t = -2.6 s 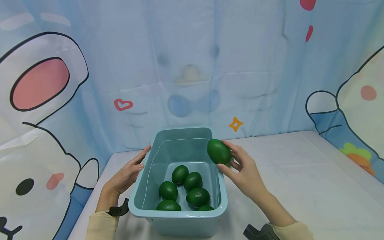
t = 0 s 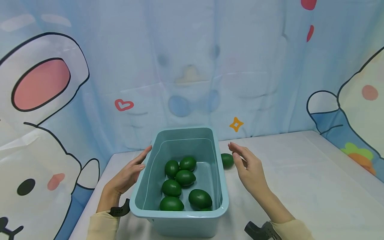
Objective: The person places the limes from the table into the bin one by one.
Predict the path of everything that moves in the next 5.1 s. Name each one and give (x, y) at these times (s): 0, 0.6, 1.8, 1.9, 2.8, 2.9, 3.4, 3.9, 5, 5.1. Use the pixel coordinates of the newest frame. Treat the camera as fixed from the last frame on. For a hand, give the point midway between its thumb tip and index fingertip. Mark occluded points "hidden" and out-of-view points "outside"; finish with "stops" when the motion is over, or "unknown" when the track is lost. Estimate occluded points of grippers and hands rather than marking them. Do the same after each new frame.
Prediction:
green lime: (226, 161) (226, 161) (226, 161) (226, 161) (226, 160) (226, 160) (226, 159) (228, 159) (232, 163) (233, 165)
right hand: (241, 148) (241, 153) (240, 164) stops

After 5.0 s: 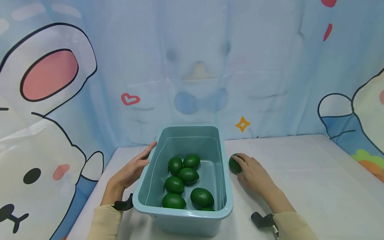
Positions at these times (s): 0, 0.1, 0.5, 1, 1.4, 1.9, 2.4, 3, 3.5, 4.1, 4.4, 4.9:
green lime: (236, 164) (237, 166) (237, 168) (240, 172) (243, 175) (246, 168) (246, 163) (247, 155) (247, 151) (242, 151) (237, 154) (229, 158)
right hand: (245, 165) (244, 165) (242, 167) (244, 170) (247, 174) (250, 165) (250, 158) (252, 151) (253, 147) (249, 148) (245, 151) (239, 155)

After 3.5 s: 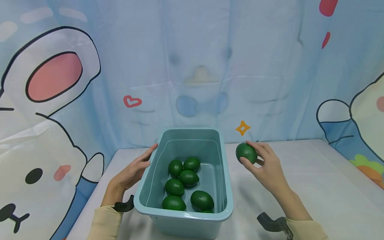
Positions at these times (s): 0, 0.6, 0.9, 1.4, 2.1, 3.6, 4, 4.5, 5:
green lime: (247, 154) (242, 154) (237, 157) (230, 161) (224, 163) (215, 165) (214, 166) (212, 168) (212, 169)
right hand: (253, 150) (249, 151) (245, 154) (240, 158) (233, 161) (227, 165) (226, 166) stops

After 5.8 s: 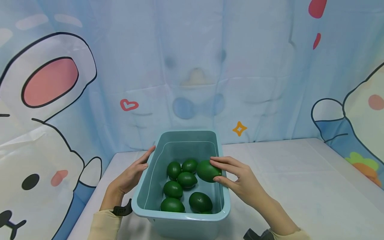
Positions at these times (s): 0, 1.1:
green lime: (209, 171) (202, 191)

